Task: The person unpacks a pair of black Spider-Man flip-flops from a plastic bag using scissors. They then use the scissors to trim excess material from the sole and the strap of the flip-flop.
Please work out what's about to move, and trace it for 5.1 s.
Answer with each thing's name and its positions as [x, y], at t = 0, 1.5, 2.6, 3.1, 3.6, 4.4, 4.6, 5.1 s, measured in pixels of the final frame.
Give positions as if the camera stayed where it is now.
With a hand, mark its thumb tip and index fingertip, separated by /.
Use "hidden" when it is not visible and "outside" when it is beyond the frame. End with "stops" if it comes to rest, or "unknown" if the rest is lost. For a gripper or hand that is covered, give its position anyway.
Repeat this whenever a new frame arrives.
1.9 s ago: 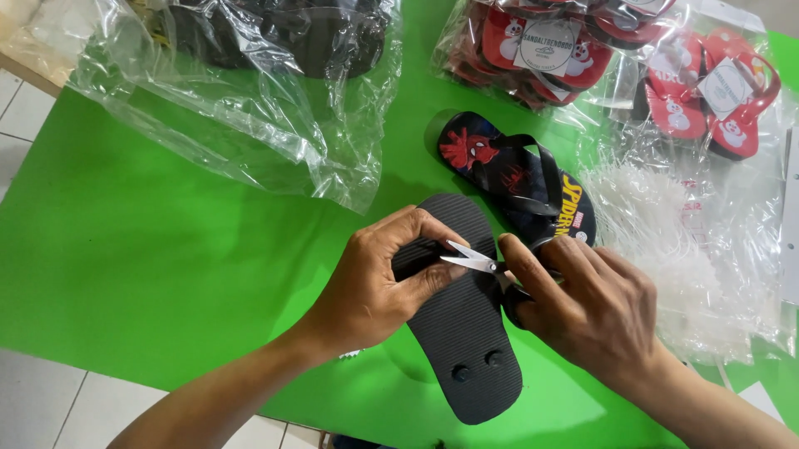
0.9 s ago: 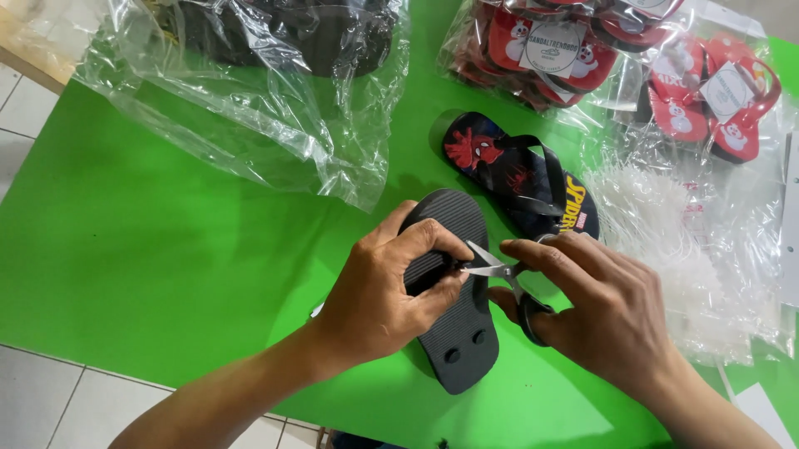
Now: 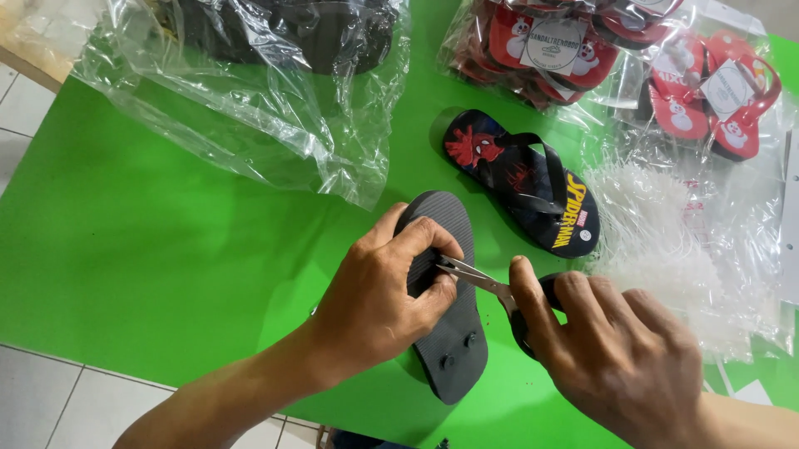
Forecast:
black Spider-Man flip-flop: [444, 299] [470, 308] [468, 327] [467, 331] [465, 327] [466, 325] [462, 314] [463, 308]
black-handled scissors: [502, 292] [541, 239] [521, 269] stops
left hand: [447, 276]/[450, 266] [469, 255]/[476, 238] [472, 255]/[484, 260] [474, 275]/[481, 261] stops
right hand: [510, 290]/[517, 264] [529, 234]/[532, 208] [545, 262]/[526, 232] [525, 266]/[522, 240] [531, 273]/[521, 247] [521, 274]/[523, 253] [508, 274]/[525, 251] [507, 275]/[527, 250]

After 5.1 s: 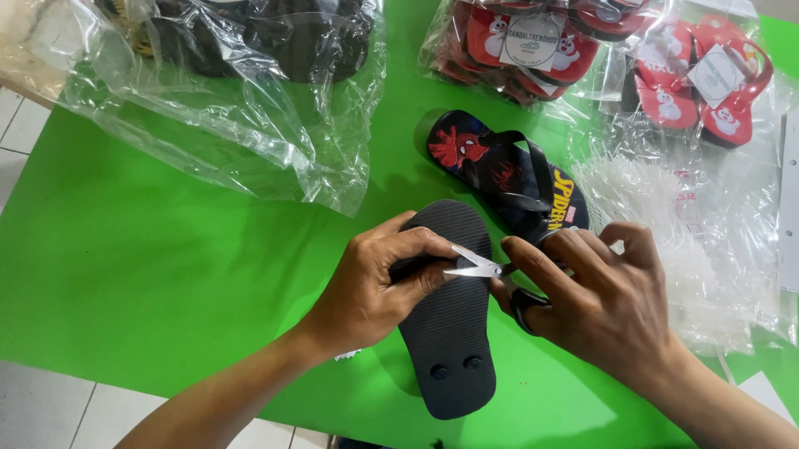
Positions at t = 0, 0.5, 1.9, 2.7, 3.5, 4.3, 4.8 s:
black Spider-Man flip-flop: [446, 309] [446, 309] [447, 313] [428, 256] [421, 231] [425, 225] [446, 223]
black-handled scissors: [502, 272] [503, 272] [508, 277] [543, 257] [565, 279] [557, 318] [519, 330]
left hand: [458, 273]/[462, 259] [459, 272]/[466, 263] [460, 281]/[472, 267] [409, 218]/[412, 195] [379, 219]/[317, 174] [410, 240]/[347, 147] [416, 247]/[352, 125]
right hand: [492, 273]/[510, 248] [503, 276]/[514, 253] [507, 275]/[515, 258] [506, 292]/[498, 256] [513, 297]/[529, 256] [524, 281]/[541, 275] [520, 300]/[507, 308]

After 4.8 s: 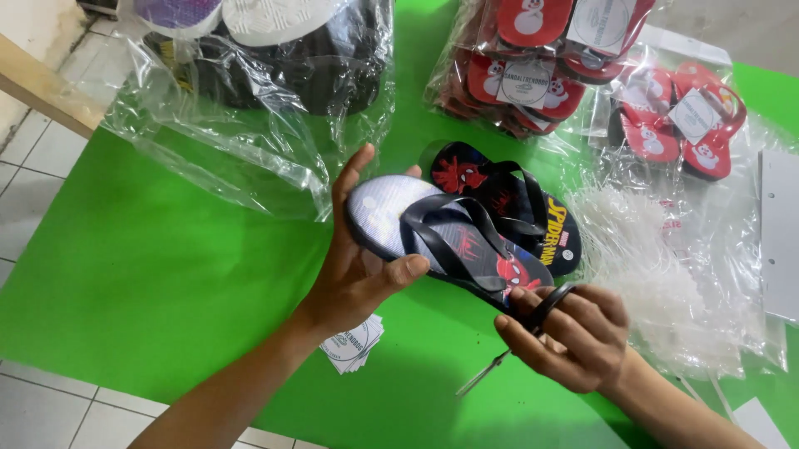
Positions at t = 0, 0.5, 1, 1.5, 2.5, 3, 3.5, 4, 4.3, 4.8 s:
black Spider-Man flip-flop: [447, 242] [442, 257] [458, 287] [449, 274] [441, 270] [441, 275] [447, 266] [431, 285] [435, 277] [436, 292]
black-handled scissors: [514, 344] [561, 310] [547, 240] [548, 243] [506, 256] [512, 261] [524, 260] [511, 265] [514, 262] [510, 319]
left hand: [420, 262]/[366, 153] [397, 249]/[392, 186] [430, 268]/[430, 268] [408, 242]/[424, 227] [415, 224]/[422, 225] [413, 225]/[421, 235] [423, 234]/[435, 231] [415, 237]/[422, 240] [425, 241]/[428, 247] [422, 241]/[423, 246]
right hand: [516, 316]/[504, 323] [509, 321]/[539, 282] [499, 265]/[515, 239] [498, 270]/[516, 232] [477, 283]/[487, 237] [481, 294]/[492, 246] [484, 285]/[504, 241] [469, 301]/[486, 256] [474, 293]/[493, 252] [495, 355]/[497, 312]

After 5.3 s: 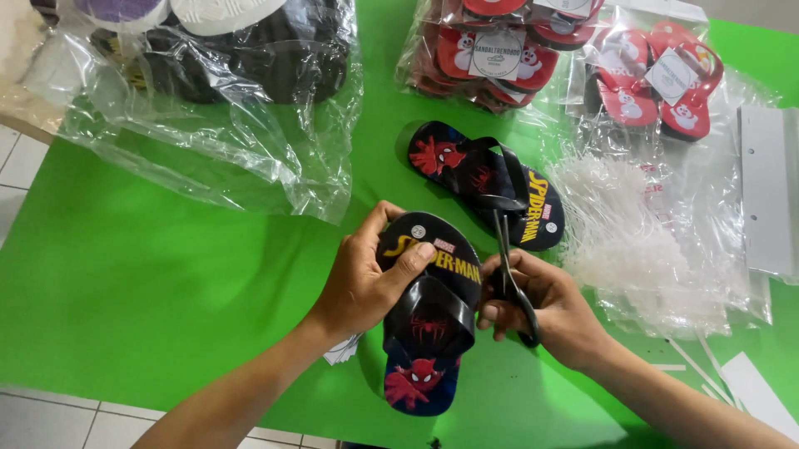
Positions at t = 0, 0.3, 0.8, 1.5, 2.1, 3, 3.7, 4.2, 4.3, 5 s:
black Spider-Man flip-flop: [428, 312] [427, 316] [431, 319] [432, 290] [422, 310] stops
black Spider-Man flip-flop: [487, 183] [487, 183] [487, 183] [486, 182] [490, 190] [484, 230] [478, 243] [459, 182] [447, 165] [435, 166]
black-handled scissors: [508, 277] [497, 269] [497, 263] [526, 140] [557, 182] [510, 214] [500, 220] [540, 209] [532, 238] [491, 265]
left hand: [427, 253]/[415, 237] [421, 246]/[410, 254] [403, 230]/[412, 249] [416, 222]/[408, 185] [425, 236]/[394, 166] [436, 249]/[436, 242] [435, 272]/[450, 209] [425, 260]/[406, 172] [415, 256]/[390, 165] [432, 277]/[392, 173]
right hand: [487, 315]/[484, 278] [469, 309]/[472, 271] [470, 301]/[469, 269] [531, 178]/[529, 136] [530, 192]/[543, 155] [491, 230]/[495, 191] [487, 223]/[468, 196] [543, 243]/[546, 155] [540, 242]/[543, 196] [511, 272]/[501, 241]

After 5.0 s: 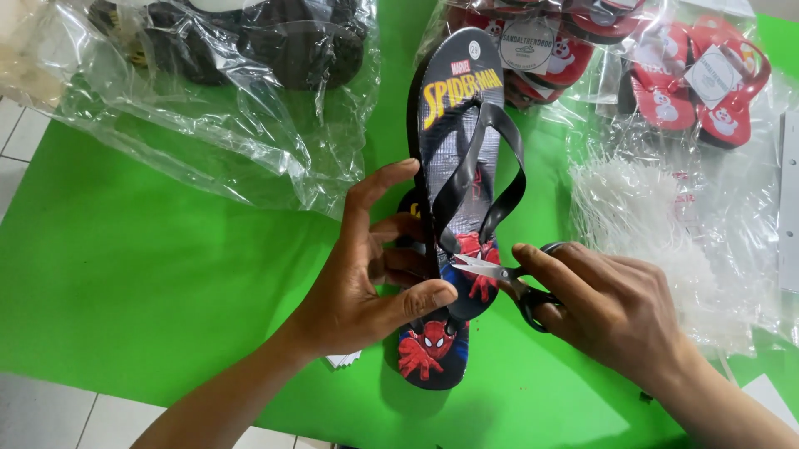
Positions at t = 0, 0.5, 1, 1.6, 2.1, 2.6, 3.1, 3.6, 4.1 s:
black Spider-Man flip-flop: [463, 175] [453, 180] [453, 183] [458, 183] [456, 184] [453, 184] [452, 183] [444, 187] [440, 184]
left hand: [450, 292]/[410, 175] [451, 294]/[417, 179] [451, 290]/[431, 194] [449, 298]/[436, 203] [452, 296]/[437, 205] [455, 299]/[445, 211] [457, 294]/[446, 216] [459, 300]/[443, 228] [457, 296]/[442, 226]
right hand: [529, 282]/[521, 250] [515, 294]/[510, 257] [511, 287]/[515, 268] [503, 297]/[509, 270] [524, 294]/[519, 273] [503, 291]/[510, 274] [513, 293]/[520, 274] [508, 289]/[521, 277] [520, 299]/[516, 271]

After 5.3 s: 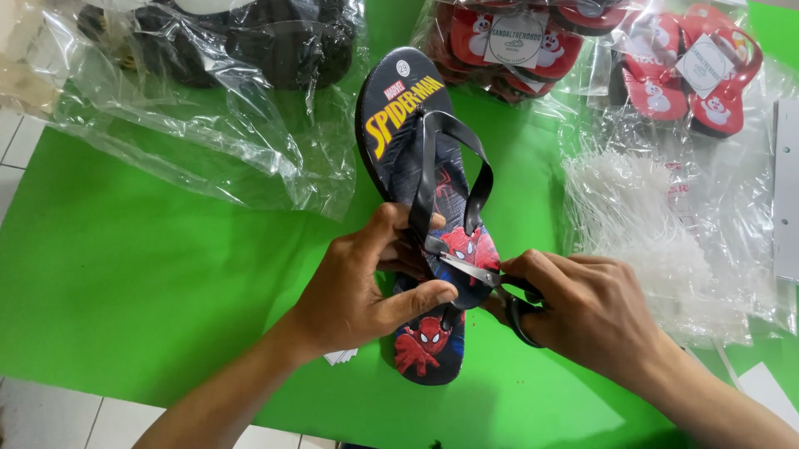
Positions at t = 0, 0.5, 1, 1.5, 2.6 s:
black Spider-Man flip-flop: [431, 178] [427, 181] [426, 180] [425, 182] [424, 156]
black-handled scissors: [497, 279] [493, 281] [493, 282] [493, 280] [509, 351]
left hand: [452, 293]/[435, 225] [454, 294]/[434, 228] [451, 289]/[431, 226] [455, 292]/[430, 229] [402, 244]/[409, 201]
right hand: [489, 294]/[511, 278] [485, 291]/[516, 284] [477, 310]/[508, 287] [484, 291]/[512, 282] [529, 344]/[512, 334]

